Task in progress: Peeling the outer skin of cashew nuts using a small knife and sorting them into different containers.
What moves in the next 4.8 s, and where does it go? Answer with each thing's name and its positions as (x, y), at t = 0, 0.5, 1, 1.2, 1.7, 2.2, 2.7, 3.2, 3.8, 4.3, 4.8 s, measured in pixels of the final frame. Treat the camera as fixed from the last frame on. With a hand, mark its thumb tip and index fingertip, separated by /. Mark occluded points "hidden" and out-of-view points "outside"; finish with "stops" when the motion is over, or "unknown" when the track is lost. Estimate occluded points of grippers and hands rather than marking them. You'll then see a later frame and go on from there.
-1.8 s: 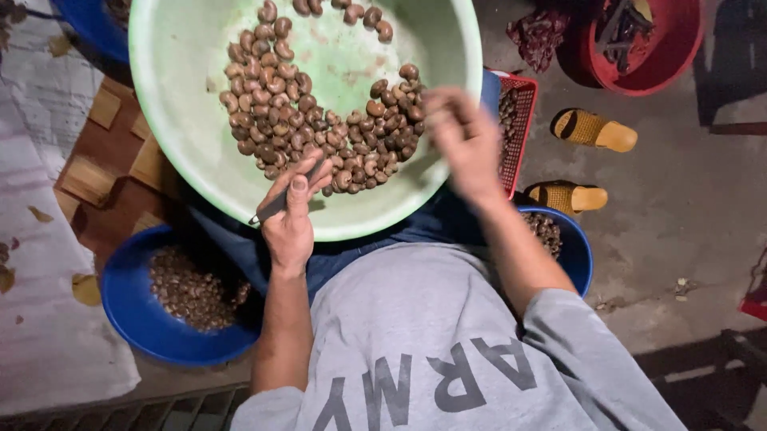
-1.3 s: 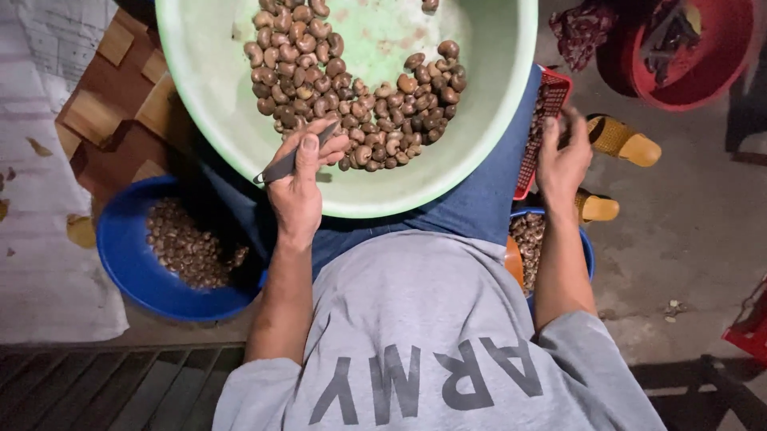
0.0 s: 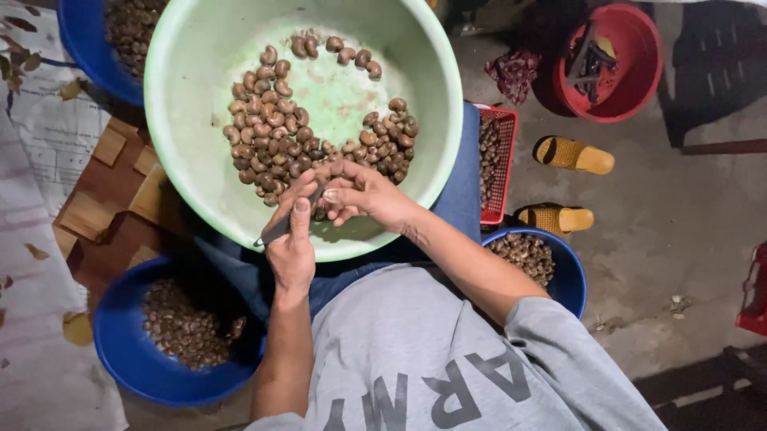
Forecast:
right hand: (328, 193)/(318, 174) (333, 199)/(320, 174) (336, 199)/(324, 172) (334, 198)/(325, 174) (330, 204)/(327, 176) (335, 193)/(324, 189) (411, 144)/(399, 141) (504, 150)/(497, 154) (346, 206)/(338, 198) (347, 194)/(344, 189) (338, 205)/(344, 190)

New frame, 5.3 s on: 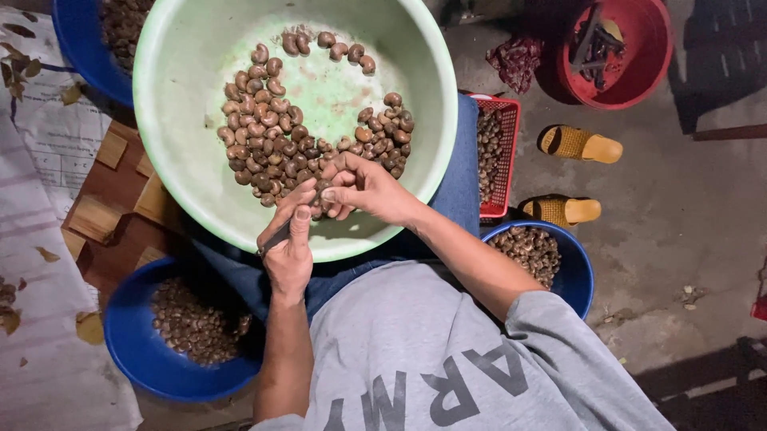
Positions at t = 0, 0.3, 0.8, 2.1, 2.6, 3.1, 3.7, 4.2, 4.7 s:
small dark knife: (284, 229) (285, 226) (285, 227) (284, 229) (283, 228) (284, 223) (250, 230) stops
left hand: (303, 207)/(313, 193) (301, 209)/(307, 194) (302, 209)/(309, 196) (299, 211)/(307, 198) (298, 208)/(306, 197) (301, 205)/(311, 192) (254, 204)/(257, 183) (261, 202)/(269, 182) (255, 206)/(258, 182)
right hand: (330, 196)/(324, 177) (331, 195)/(327, 178) (441, 131)/(450, 117) unknown

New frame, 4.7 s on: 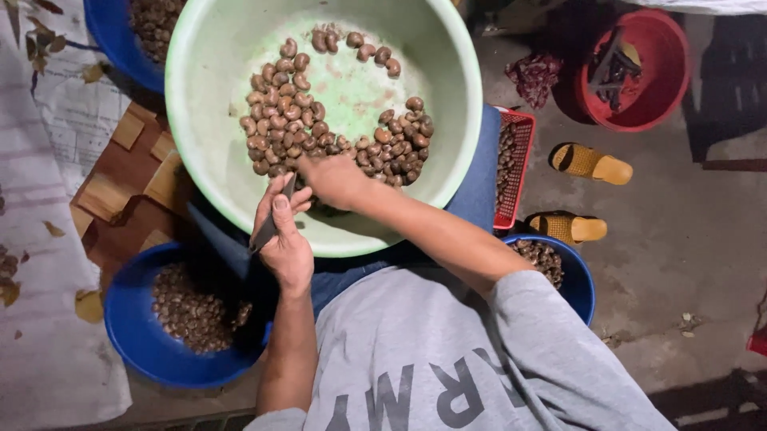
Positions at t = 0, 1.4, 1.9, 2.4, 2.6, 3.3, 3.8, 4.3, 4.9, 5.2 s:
small dark knife: (270, 221) (302, 217) (301, 218) (301, 216) (301, 218) (302, 222) (296, 223) (302, 224) (305, 221) (302, 215)
left hand: (278, 200)/(282, 177) (317, 200)/(327, 184) (321, 199)/(328, 186) (320, 200)/(326, 186) (321, 200)/(327, 184) (325, 202)/(328, 184) (319, 203)/(321, 185) (324, 204)/(328, 191) (325, 202)/(334, 187) (320, 199)/(329, 183)
right hand: (313, 178)/(313, 172) (346, 191)/(348, 180) (347, 194)/(350, 177) (353, 191)/(349, 182) (348, 188)/(341, 172) (350, 178)/(337, 170) (351, 181)/(337, 171) (356, 182)/(341, 173) (533, 133)/(523, 132) (521, 164)/(511, 169)

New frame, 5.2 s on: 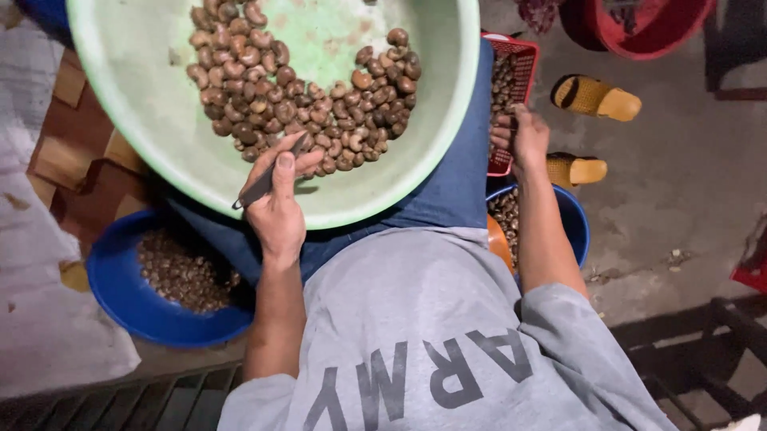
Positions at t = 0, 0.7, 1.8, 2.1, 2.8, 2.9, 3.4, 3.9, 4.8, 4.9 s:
small dark knife: (266, 178) (251, 180) (263, 176) (260, 177) (262, 182) (263, 180) (266, 187) (264, 184) (253, 174) (241, 178)
left hand: (284, 159)/(295, 138) (271, 157)/(281, 138) (280, 152)/(288, 133) (278, 152)/(285, 134) (280, 157)/(290, 137) (282, 157)/(292, 137) (290, 158)/(298, 140) (288, 158)/(295, 143) (270, 155)/(276, 135) (259, 156)/(261, 135)
right hand: (523, 106)/(510, 112) (333, 123)/(320, 106) (317, 136)/(311, 117) (316, 137)/(310, 119) (325, 140)/(319, 125) (329, 138)/(320, 122) (324, 142)/(317, 121) (354, 122)/(351, 95) (541, 77)/(547, 59) (521, 65)/(526, 44)

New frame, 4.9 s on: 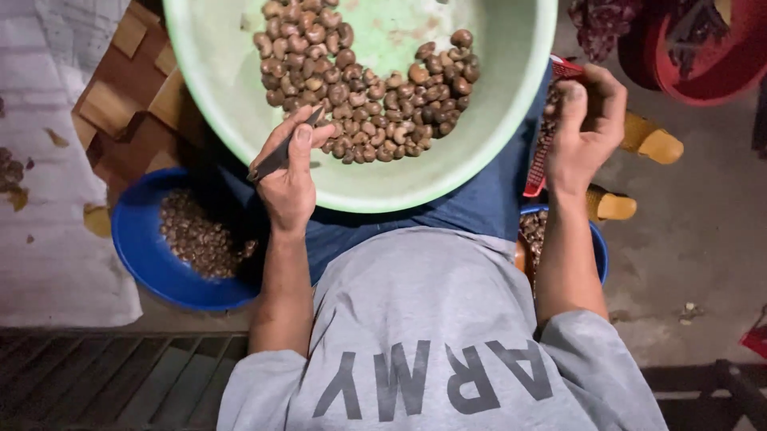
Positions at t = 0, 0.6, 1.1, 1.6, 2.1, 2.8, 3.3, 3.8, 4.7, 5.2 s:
small dark knife: (280, 151) (274, 160) (265, 159) (294, 168) (302, 168) (302, 164) (302, 162) (303, 167) (302, 172) (296, 167)
brown cashew nut: hidden hidden (326, 106) (349, 123) (355, 123) (353, 126) (355, 128) (363, 129) (360, 140) hidden
left hand: (304, 133)/(308, 112) (295, 138)/(297, 119) (277, 139)/(288, 116) (326, 145)/(334, 124) (331, 144)/(344, 125) (330, 142)/(341, 124) (328, 142)/(337, 127) (330, 143)/(339, 124) (331, 148)/(342, 134) (323, 146)/(334, 131)
right hand: (576, 89)/(585, 70) (336, 108)/(331, 86) (333, 110)/(330, 90) (362, 136)/(352, 114) (362, 136)/(354, 112) (355, 140)/(350, 120) (361, 135)/(353, 109) (366, 139)/(356, 110) (362, 156)/(356, 123) (555, 110)/(560, 99)

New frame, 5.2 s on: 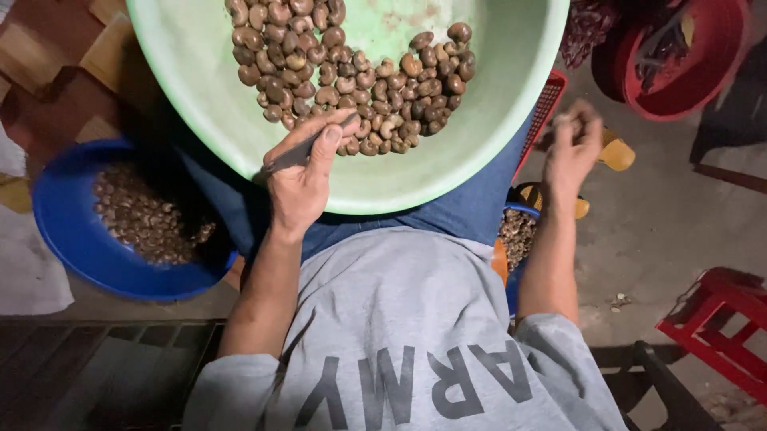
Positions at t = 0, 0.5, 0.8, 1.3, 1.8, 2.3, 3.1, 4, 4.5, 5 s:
small dark knife: (301, 150) (301, 141) (294, 145) (297, 159) (304, 163) (311, 168) (304, 168) (312, 169) (307, 167) (321, 160)
brown cashew nut: hidden hidden hidden (374, 106) (369, 120) (369, 122) (373, 120) (376, 123) (373, 122) (379, 121)
left hand: (335, 129)/(347, 113) (332, 122)/(344, 106) (322, 122)/(337, 107) (334, 131)/(345, 115) (341, 137)/(355, 124) (353, 148)/(361, 132) (343, 148)/(352, 128) (358, 148)/(365, 130) (357, 150)/(364, 131) (361, 144)/(368, 123)
right hand: (564, 114)/(570, 103) (520, 87)/(524, 56) (435, 89)/(414, 62) (380, 120)/(371, 102) (366, 142)/(365, 97) (372, 142)/(372, 98) (378, 138)/(375, 96) (373, 139)/(368, 98) (387, 134)/(367, 99) (378, 136)/(374, 106)

